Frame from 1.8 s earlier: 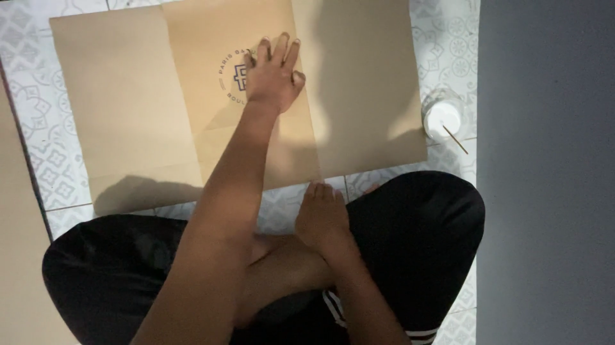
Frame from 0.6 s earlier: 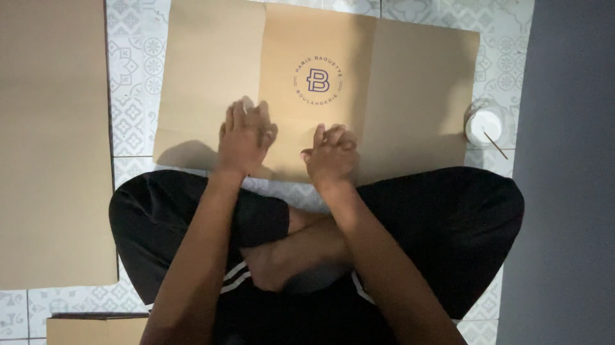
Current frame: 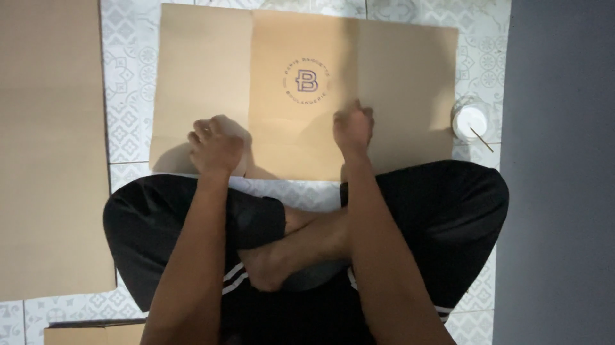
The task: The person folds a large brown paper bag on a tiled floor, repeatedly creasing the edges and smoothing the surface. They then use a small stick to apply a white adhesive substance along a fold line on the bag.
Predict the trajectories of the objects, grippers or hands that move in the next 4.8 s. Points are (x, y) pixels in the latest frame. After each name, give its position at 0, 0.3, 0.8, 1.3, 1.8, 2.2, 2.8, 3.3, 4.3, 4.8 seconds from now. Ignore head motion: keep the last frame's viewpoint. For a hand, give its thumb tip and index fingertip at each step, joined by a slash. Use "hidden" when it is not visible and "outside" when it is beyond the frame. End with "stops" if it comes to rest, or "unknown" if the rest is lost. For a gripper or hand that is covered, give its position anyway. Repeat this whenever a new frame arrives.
brown paper bag with logo: (253, 94) (247, 90) (252, 98) (247, 101) (284, 109) (302, 93) (297, 83) (295, 91) (298, 99) (294, 99)
left hand: (236, 137)/(212, 123) (237, 138)/(210, 127) (286, 115)/(260, 94) (330, 169)/(317, 135) (320, 210)/(330, 172) (300, 207)/(302, 175) (245, 164)/(242, 142) (258, 149)/(244, 120) (279, 143)/(276, 121) (283, 136)/(270, 117)
right hand: (340, 115)/(353, 106) (334, 106)/(348, 88) (351, 106)/(351, 104) (337, 103)/(338, 103) (361, 108)/(371, 109) (402, 124)/(443, 107) (338, 142)/(356, 130) (311, 150)/(341, 123) (300, 157)/(314, 123) (304, 129)/(315, 119)

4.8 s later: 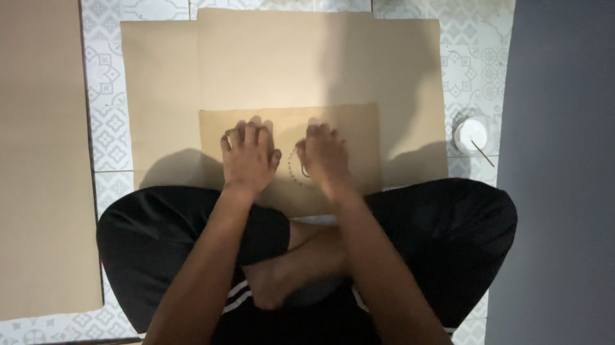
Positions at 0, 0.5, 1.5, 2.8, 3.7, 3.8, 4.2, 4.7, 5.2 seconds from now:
brown paper bag with logo: (290, 113) (294, 123) (291, 127) (289, 134) (290, 146) (291, 144) (294, 143) (298, 145) (297, 146)
left hand: (278, 152)/(263, 131) (283, 153)/(268, 115) (259, 116)/(238, 89) (246, 101)/(218, 79) (244, 109)/(234, 107) (248, 121)/(235, 101) (264, 118)/(250, 87) (282, 120)/(261, 89) (281, 120)/(260, 90)
right hand: (301, 145)/(311, 134) (274, 63)/(288, 31) (282, 44)/(278, 36) (311, 49)/(314, 62) (300, 97)/(295, 91) (299, 111)/(295, 91) (293, 111)/(279, 74) (292, 115)/(281, 81) (289, 125)/(280, 90)

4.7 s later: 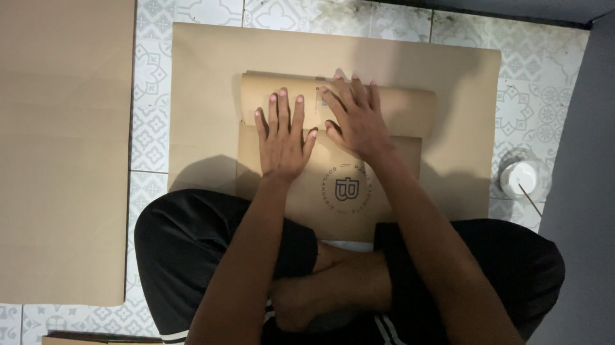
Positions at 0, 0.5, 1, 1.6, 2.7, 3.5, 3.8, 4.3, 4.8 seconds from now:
left hand: (317, 129)/(302, 96) (316, 129)/(299, 97) (311, 130)/(295, 101) (298, 151)/(261, 123) (308, 131)/(293, 103) (309, 133)/(294, 103) stops
right hand: (328, 125)/(322, 90) (323, 134)/(320, 98) (313, 126)/(303, 98) (313, 126)/(304, 99) (316, 120)/(314, 89) (315, 120)/(314, 89) (317, 119)/(316, 88) (332, 111)/(338, 85) (329, 97)/(331, 89)

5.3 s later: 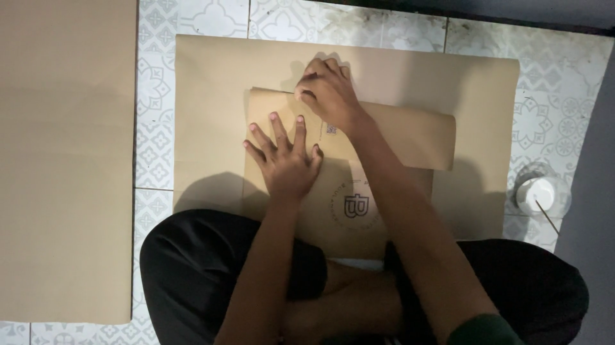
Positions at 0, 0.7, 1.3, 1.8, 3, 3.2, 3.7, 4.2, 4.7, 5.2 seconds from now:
brown paper bag with logo: (340, 176) (337, 176) (337, 175) (335, 175) (329, 180) (328, 181) (326, 180) stops
left hand: (314, 146)/(300, 117) (311, 147)/(297, 118) (313, 145)/(298, 115) (299, 144)/(293, 119) (305, 152)/(295, 123) stops
right hand: (302, 93)/(303, 103) (274, 91)/(275, 95) (261, 90)/(263, 97) (274, 97)/(277, 89) (359, 110)/(360, 105) (378, 108)/(383, 107) (335, 111)/(343, 98) (378, 106)/(383, 105) (411, 98)/(413, 105) (431, 105)/(431, 108)

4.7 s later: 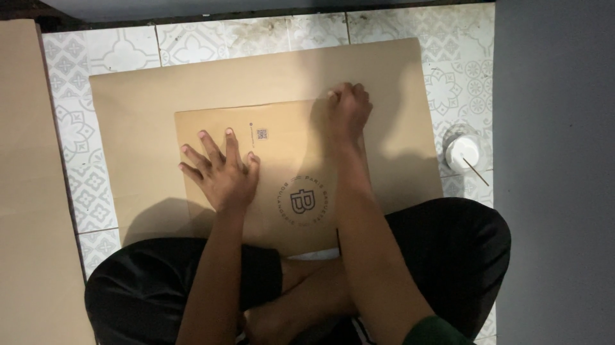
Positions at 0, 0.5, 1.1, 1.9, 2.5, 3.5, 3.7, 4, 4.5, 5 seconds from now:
left hand: (249, 158)/(230, 131) (249, 156)/(229, 130) (246, 155)/(224, 127) (275, 131)/(266, 103) (235, 129)/(220, 111) (205, 138)/(179, 117) stops
right hand: (338, 86)/(344, 92) (358, 88)/(359, 91) (271, 126)/(283, 97) (288, 126)/(291, 104) (287, 125)/(290, 103) (203, 140)/(204, 119) (215, 134)/(219, 114) (263, 120)/(264, 106) (280, 129)/(301, 100) (304, 121)/(331, 99)

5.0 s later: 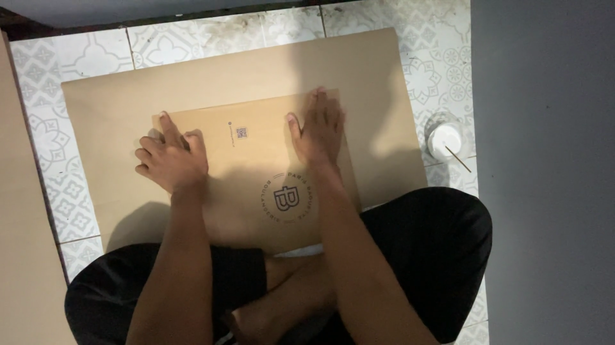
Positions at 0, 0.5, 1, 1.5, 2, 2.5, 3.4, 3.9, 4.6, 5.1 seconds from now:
brown paper bag with logo: (259, 175) (261, 176) (256, 167) (195, 147) (189, 153) (197, 152) (199, 153) (227, 141) (237, 145) (235, 126)
left hand: (188, 137)/(162, 117) (189, 137)/(163, 116) (220, 127)/(202, 106) (202, 132)/(177, 107) (253, 126)/(225, 89) (244, 113)/(222, 85) (256, 127)/(240, 97) (254, 135)/(238, 108) (156, 138)/(123, 104) (126, 151)/(126, 142)
right hand: (289, 116)/(316, 92) (301, 115)/(326, 90) (326, 115)/(336, 102) (259, 171)/(259, 138) (270, 165)/(273, 142) (275, 158)/(278, 141) (255, 188)/(282, 140) (291, 158)/(296, 120) (255, 171)/(270, 130) (246, 168)/(273, 131)

